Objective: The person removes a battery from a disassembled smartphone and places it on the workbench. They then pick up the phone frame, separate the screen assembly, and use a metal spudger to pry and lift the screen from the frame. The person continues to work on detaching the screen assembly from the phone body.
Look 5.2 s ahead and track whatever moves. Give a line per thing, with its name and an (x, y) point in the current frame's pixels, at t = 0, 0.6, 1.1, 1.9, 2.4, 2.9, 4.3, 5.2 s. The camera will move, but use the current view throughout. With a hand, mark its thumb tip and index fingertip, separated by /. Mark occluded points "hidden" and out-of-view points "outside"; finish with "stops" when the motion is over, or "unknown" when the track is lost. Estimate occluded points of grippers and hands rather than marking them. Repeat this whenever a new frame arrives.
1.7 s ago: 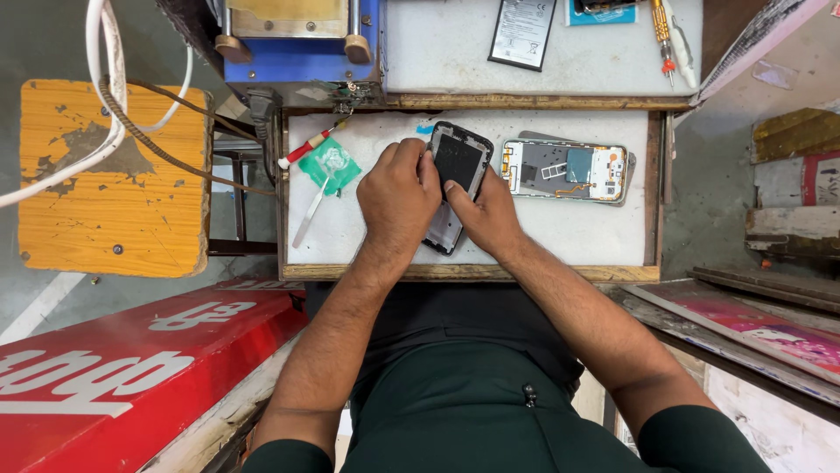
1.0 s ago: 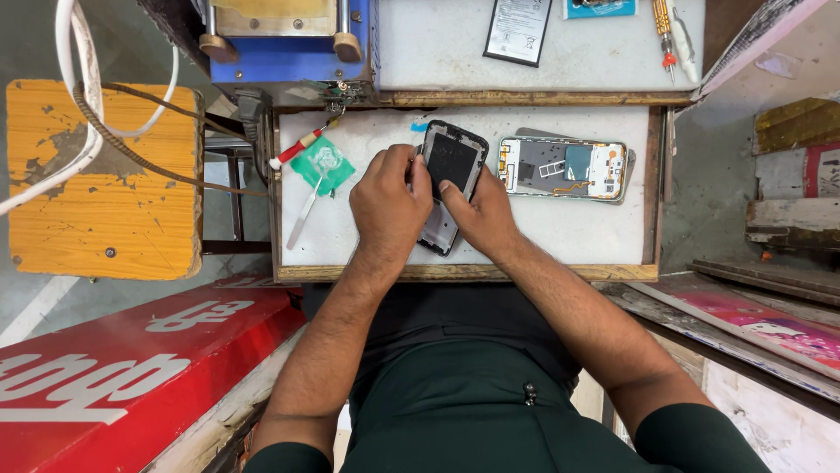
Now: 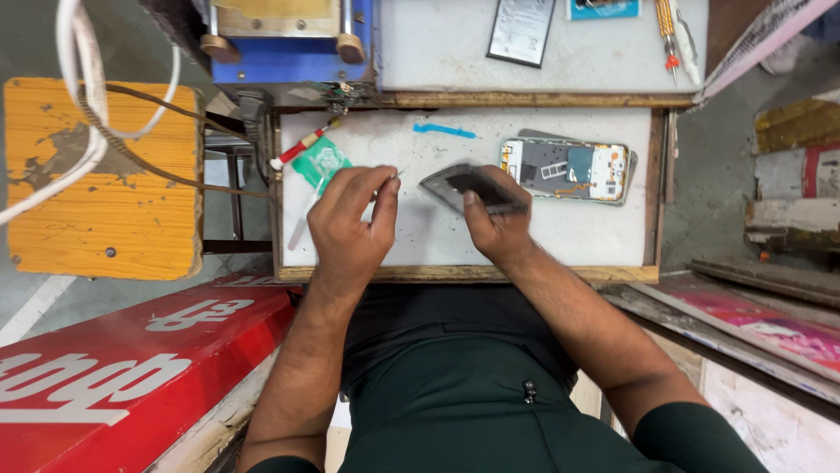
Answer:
black and silver phone frame: (475, 189) (472, 160) (442, 158) (423, 163) (433, 182) (420, 173) (467, 194) (437, 192)
small metal razor blade: (395, 173) (357, 204) stops
left hand: (395, 181)/(391, 170) (332, 180)/(327, 169) (364, 178)/(348, 156) (403, 190)/(403, 170) (420, 208)/(431, 168) (385, 181)/(435, 171) (462, 243)/(452, 190) (409, 217)/(439, 188)
right hand: (457, 195)/(451, 177) (476, 173)/(476, 151) (473, 168)/(459, 140) (465, 172)/(462, 132) (455, 182)/(454, 142) (456, 185)/(453, 141) (470, 184)/(465, 172) (459, 180)/(461, 177)

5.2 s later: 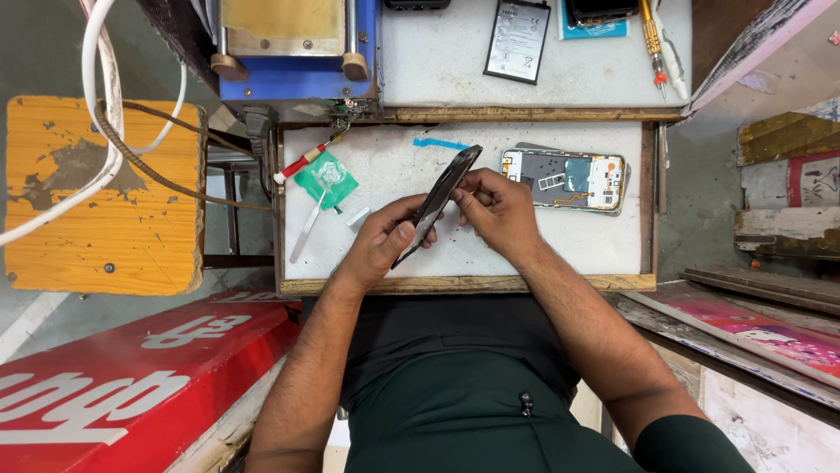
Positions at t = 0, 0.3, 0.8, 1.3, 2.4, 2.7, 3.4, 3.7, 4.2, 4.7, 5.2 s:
black and silver phone frame: (437, 205) (458, 198) (451, 197) (452, 199) (414, 192) (431, 202) (461, 197) (442, 212) (468, 217) (462, 220) (413, 192)
left hand: (410, 230)/(438, 201) (433, 242)/(444, 204) (427, 237)/(435, 204) (426, 240)/(436, 207) (374, 208)/(421, 196) (399, 221)/(438, 206) (439, 240)/(446, 208) (419, 234)/(442, 209) (461, 258)/(457, 217) (454, 270)/(438, 219) (371, 205)/(421, 196)
right hand: (457, 193)/(459, 191) (468, 193)/(470, 199) (469, 190)/(472, 200) (468, 184)/(468, 190) (458, 192)/(460, 189) (458, 190)/(455, 183) (473, 189)/(475, 194) (487, 165)/(483, 162) (492, 176)/(495, 176) (481, 184)/(488, 183) (485, 189)/(489, 189)

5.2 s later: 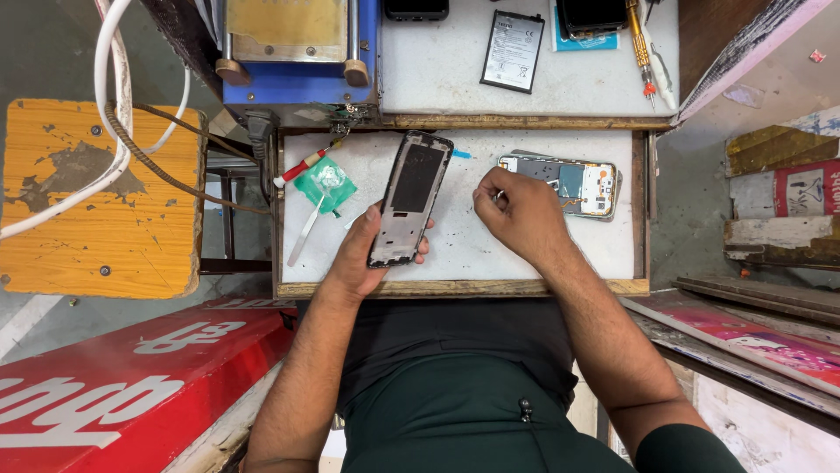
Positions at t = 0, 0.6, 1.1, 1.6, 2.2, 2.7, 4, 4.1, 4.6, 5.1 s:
black and silver phone frame: (411, 198) (420, 203) (444, 203) (451, 205) (420, 204) (423, 207) (426, 205) (427, 205) (439, 207) (439, 207)
left hand: (370, 211)/(419, 203) (384, 209)/(428, 210) (429, 224)/(438, 204) (438, 227)/(443, 207) (380, 208)/(427, 201) (382, 218)/(430, 208) (390, 224)/(431, 212) (391, 223)/(431, 213) (414, 228)/(438, 214) (412, 224)/(440, 213)
right hand: (481, 196)/(485, 196) (463, 159)/(472, 149) (474, 155)/(481, 154) (474, 162)/(484, 156) (483, 169)/(482, 159) (474, 164)/(476, 159) (482, 179)/(486, 175) (482, 169)/(479, 154) (472, 162)/(482, 160) (479, 161)/(484, 159)

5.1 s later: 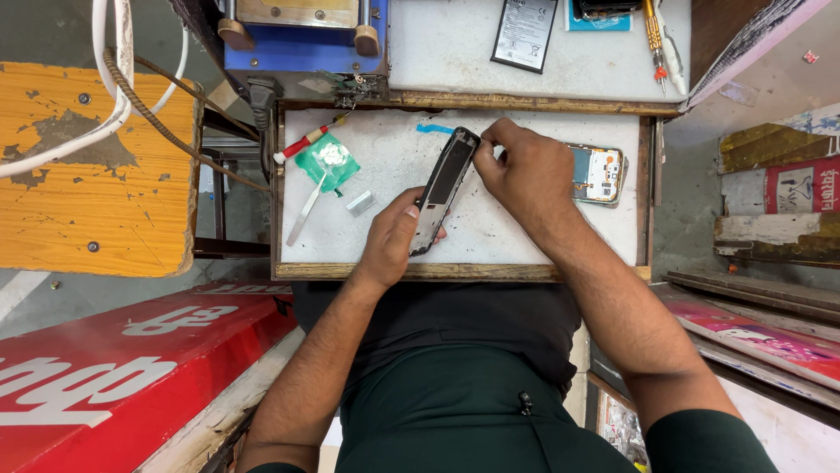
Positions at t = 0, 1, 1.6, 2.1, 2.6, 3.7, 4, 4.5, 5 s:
black and silver phone frame: (442, 191) (447, 191) (450, 189) (427, 193) (459, 176) (442, 181) (445, 181) (448, 182) (439, 185)
small metal razor blade: (361, 202) (361, 202) (361, 202) (361, 202) (365, 202) (450, 141) (452, 143) (454, 145) (465, 154)
left hand: (415, 207)/(442, 198) (421, 209)/(440, 197) (426, 211)/(440, 194) (386, 195)/(434, 196) (369, 214)/(353, 195) (450, 148)/(446, 134) (452, 150)/(448, 138) (457, 153)/(453, 142) (469, 166)/(465, 153)
right hand: (484, 144)/(490, 143) (480, 147)/(491, 146) (480, 144)/(491, 146) (479, 177)/(471, 163) (492, 177)/(482, 166) (457, 196)/(461, 166) stops

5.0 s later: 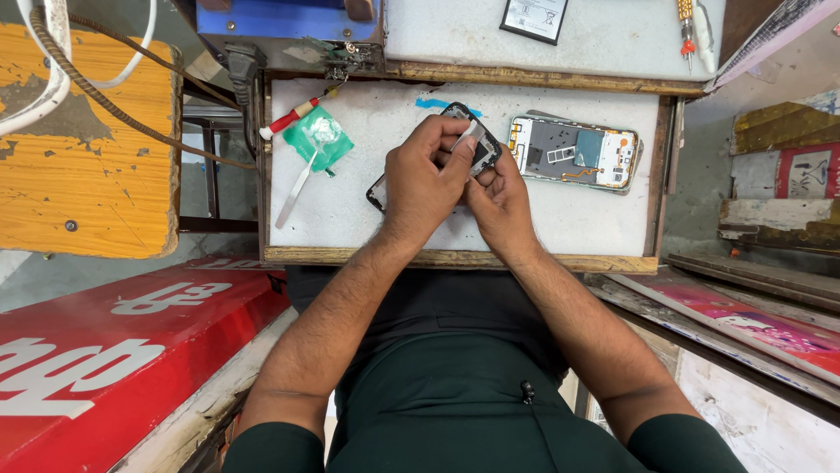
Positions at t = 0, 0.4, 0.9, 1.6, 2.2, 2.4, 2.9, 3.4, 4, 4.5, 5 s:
small metal razor blade: (469, 133) (469, 135) (488, 145) (487, 142) (493, 147) (482, 139) (487, 141) (489, 154) (482, 146) (495, 152) hidden
left hand: (473, 145)/(469, 131) (468, 144)/(464, 130) (481, 152)/(479, 140) (482, 151)/(479, 145) (486, 156)/(483, 147) (480, 148)/(475, 142) (482, 150)/(479, 143) (485, 158)/(480, 151) (481, 156)/(479, 136) (488, 159)/(487, 148) (488, 158)/(485, 150)

